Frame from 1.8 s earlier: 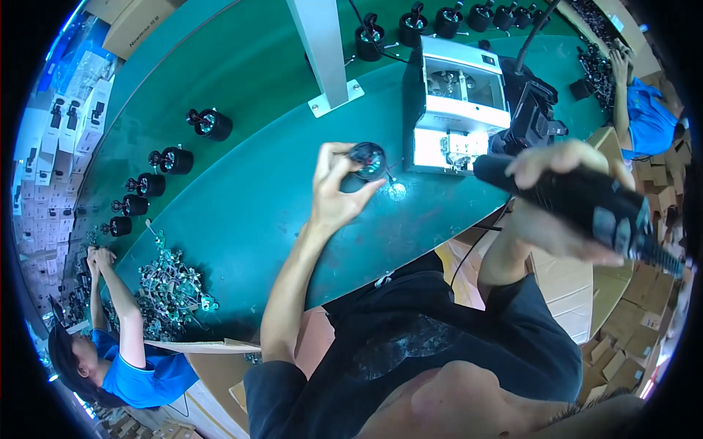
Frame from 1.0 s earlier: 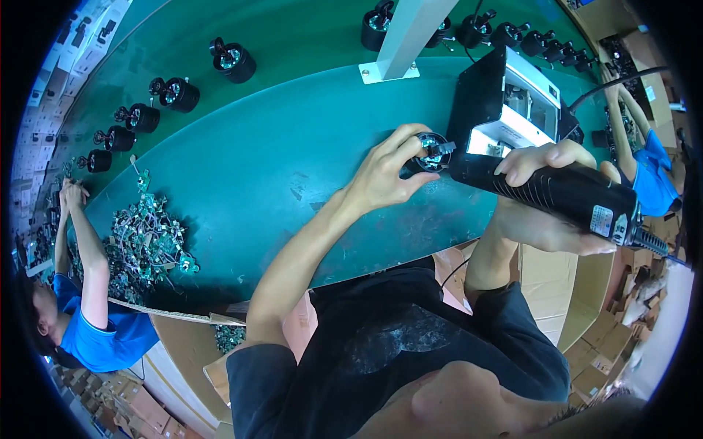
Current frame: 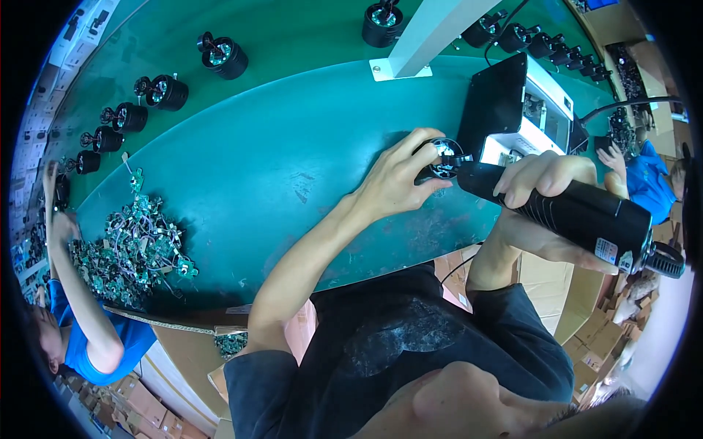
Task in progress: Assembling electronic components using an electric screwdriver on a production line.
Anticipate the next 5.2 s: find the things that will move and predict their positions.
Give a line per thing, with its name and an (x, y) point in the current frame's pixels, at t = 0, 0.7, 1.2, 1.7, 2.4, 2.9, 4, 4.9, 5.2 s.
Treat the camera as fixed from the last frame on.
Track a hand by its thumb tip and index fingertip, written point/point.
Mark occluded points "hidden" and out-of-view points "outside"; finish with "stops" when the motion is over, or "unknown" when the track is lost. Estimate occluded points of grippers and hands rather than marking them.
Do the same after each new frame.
black electric screwdriver: (562, 211) (604, 227) (581, 231) (576, 228) (569, 223) (544, 211) (573, 234) (561, 212) (555, 199)
black cylindrical housing with bracket: (440, 160) (455, 167) (457, 181) (456, 177) (259, 37) (248, 53) stops
black cylindrical housing with bracket: (382, 24) (382, 24) (382, 24) (382, 24) (382, 24) (382, 24) (448, 162) (436, 158) (435, 158)
left hand: (439, 181)/(445, 155) (434, 182)/(443, 139) (431, 191)/(450, 151) (434, 190)/(452, 152) (293, 45)/(247, 34) (352, 49)/(337, 33) (435, 178)/(422, 161) stops
right hand: (601, 290)/(618, 173) (625, 298)/(647, 215) (609, 304)/(645, 221) (606, 299)/(633, 194) (598, 272)/(600, 195) (577, 252)/(566, 176) (612, 306)/(646, 223) (610, 299)/(649, 197) (607, 281)/(638, 171)

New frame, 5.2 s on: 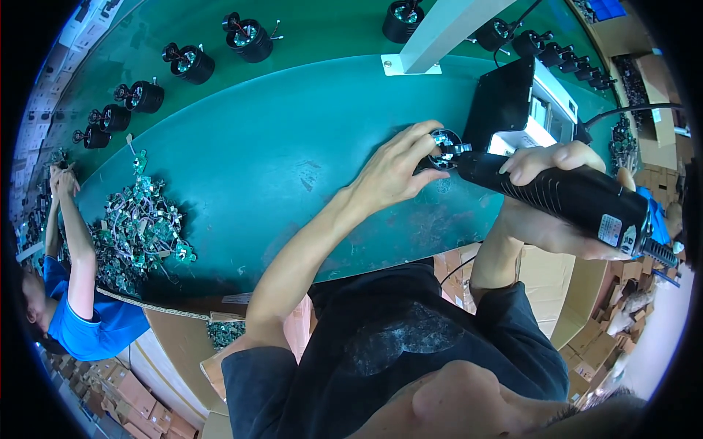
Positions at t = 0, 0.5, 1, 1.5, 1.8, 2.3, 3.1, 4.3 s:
black electric screwdriver: (558, 195) (621, 239) (613, 259) (588, 246) (565, 212) (560, 199) (590, 238) (577, 210)
black cylindrical housing with bracket: (442, 150) (438, 149) (439, 149) (440, 151) (441, 150) (442, 153) (435, 163) (443, 167)
left hand: (441, 178)/(431, 159) (438, 177)/(427, 158) (436, 175)/(424, 158) (438, 175)/(427, 156) (441, 174)/(430, 156) (439, 175)/(434, 152) (430, 180)/(440, 138) (418, 170)/(439, 134)
right hand: (608, 279)/(639, 170) (641, 317)/(667, 244) (637, 324)/(662, 251) (625, 304)/(650, 228) (614, 290)/(643, 197) (605, 283)/(631, 168) (625, 298)/(644, 216) (613, 287)/(642, 197)

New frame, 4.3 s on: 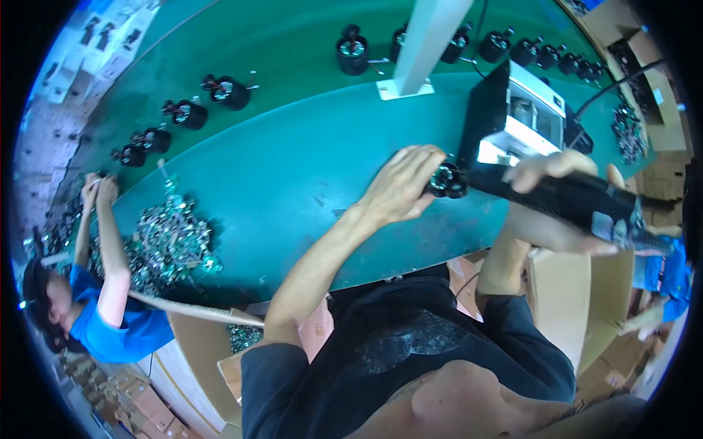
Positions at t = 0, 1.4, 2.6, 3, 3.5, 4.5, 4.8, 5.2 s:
black electric screwdriver: (560, 198) (600, 250) (549, 209) (551, 212) (540, 182) (577, 236) (563, 211) (558, 195)
black cylindrical housing with bracket: (444, 180) (241, 84) stops
black cylindrical housing with bracket: (353, 53) (433, 152) (436, 170) (437, 168) (436, 170) (440, 182) (442, 182) (446, 185)
left hand: (419, 184)/(432, 148) (421, 170)/(414, 156) (438, 191)/(429, 174) (439, 191)/(431, 174) (441, 194)/(433, 176) (438, 198)/(443, 157) stops
right hand: (612, 271)/(625, 169) (616, 309)/(649, 232) (608, 277)/(629, 184) (607, 283)/(627, 177) (605, 248)/(603, 133) (620, 302)/(651, 223) (615, 278)/(636, 185) (614, 258)/(624, 150)

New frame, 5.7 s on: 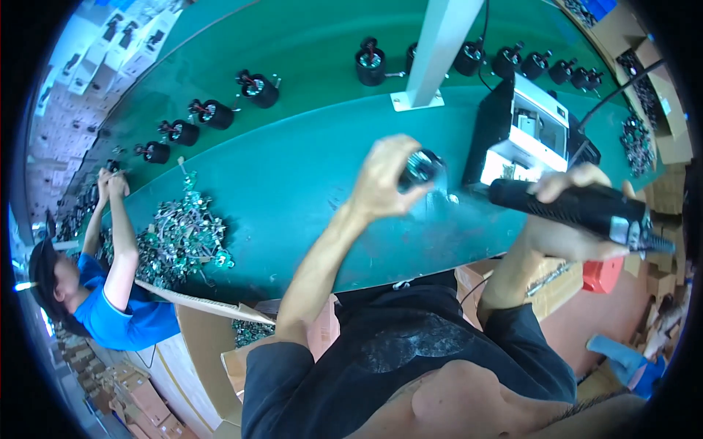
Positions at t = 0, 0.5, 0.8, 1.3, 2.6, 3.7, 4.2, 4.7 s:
black electric screwdriver: (573, 209) (551, 210) (550, 224) (596, 243) (528, 189) (595, 224) (564, 218) (543, 207)
black cylindrical housing with bracket: (421, 170) (298, 75) stops
black cylindrical housing with bracket: (370, 64) (370, 64) (357, 66) (420, 154) (441, 173) (441, 185) stops
left hand: (420, 179)/(414, 140) (330, 80)/(300, 67) (368, 78)/(351, 65) (418, 173)/(406, 160) (446, 199)/(437, 173) (440, 201)/(445, 162) stops
right hand: (621, 256)/(624, 167) (559, 202)/(577, 175) (561, 232)/(570, 191) (622, 313)/(646, 226) (589, 265)/(580, 127) (631, 296)/(650, 202) (613, 299)/(634, 196) (596, 283)/(603, 162)

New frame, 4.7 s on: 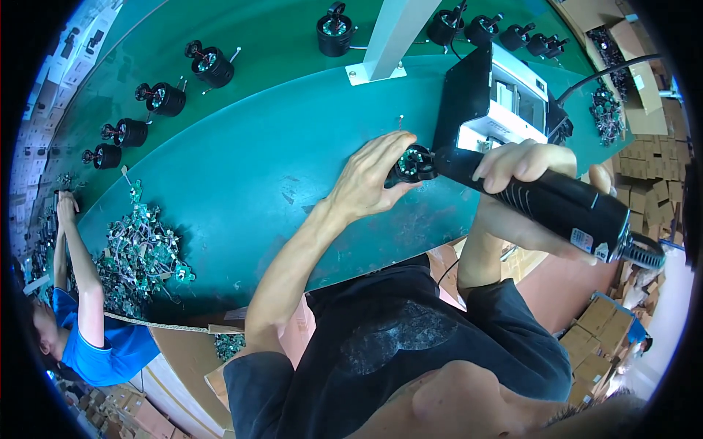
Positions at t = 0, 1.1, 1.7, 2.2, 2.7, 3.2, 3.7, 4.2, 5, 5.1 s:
black electric screwdriver: (538, 198) (527, 204) (585, 243) (565, 228) (527, 188) (548, 209) (579, 217) (550, 190) (568, 216) (552, 203)
black cylindrical housing with bracket: (413, 165) (237, 56) stops
black cylindrical housing with bracket: (335, 34) (326, 33) (394, 139) (411, 150) (410, 150) (407, 151) (418, 165) (421, 165) (374, 124) (309, 60)
left hand: (413, 185)/(417, 142) (335, 53)/(315, 31) (396, 163)/(382, 150) (416, 175)/(402, 155) (413, 173)/(407, 150) (417, 175)/(413, 134) (417, 181)/(421, 137) (417, 182)/(423, 138) (383, 145)/(376, 98) (333, 70)/(295, 43)
right hand: (591, 278)/(609, 158) (559, 247)/(552, 171) (613, 301)/(640, 215) (612, 290)/(635, 198) (592, 264)/(605, 140) (603, 297)/(631, 191) (619, 282)/(637, 191) (607, 266)/(624, 158) (598, 281)/(616, 188) (594, 255)/(597, 174)

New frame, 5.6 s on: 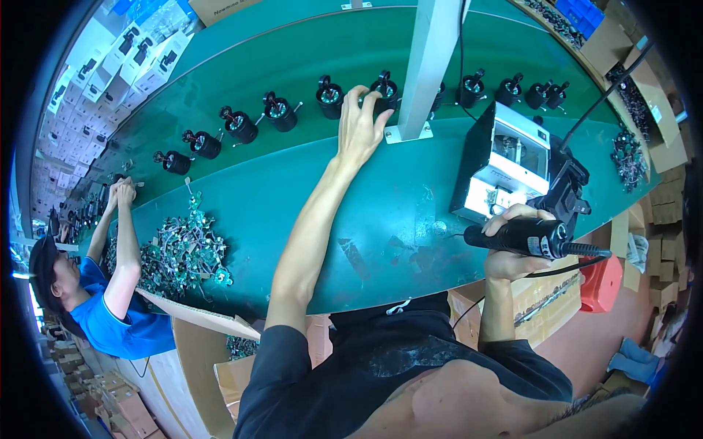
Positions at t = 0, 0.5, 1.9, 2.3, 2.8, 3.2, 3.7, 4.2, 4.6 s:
black electric screwdriver: (521, 237) (520, 233) (526, 270) (520, 270) (514, 269) (495, 248) (484, 258) (498, 278) (576, 229)
black cylindrical housing with bracket: (383, 94) (369, 102) (423, 232) (424, 231) (424, 231) (424, 232) (422, 231) (424, 232) (429, 236)
left hand: (388, 111)/(378, 100) (377, 108)/(361, 103) (432, 254)/(423, 245) (434, 255)/(426, 242) (436, 255)/(424, 246) (435, 256)/(424, 245) (436, 255)/(425, 242) (438, 252)/(427, 236) (435, 259)/(425, 220)
right hand: (550, 275)/(538, 205) (549, 262)/(537, 198) (581, 320)/(598, 235) (581, 322)/(596, 233) (570, 332)/(592, 231) (553, 319)/(542, 196) (530, 314)/(537, 207) (541, 353)/(552, 246) (619, 285)/(622, 195)

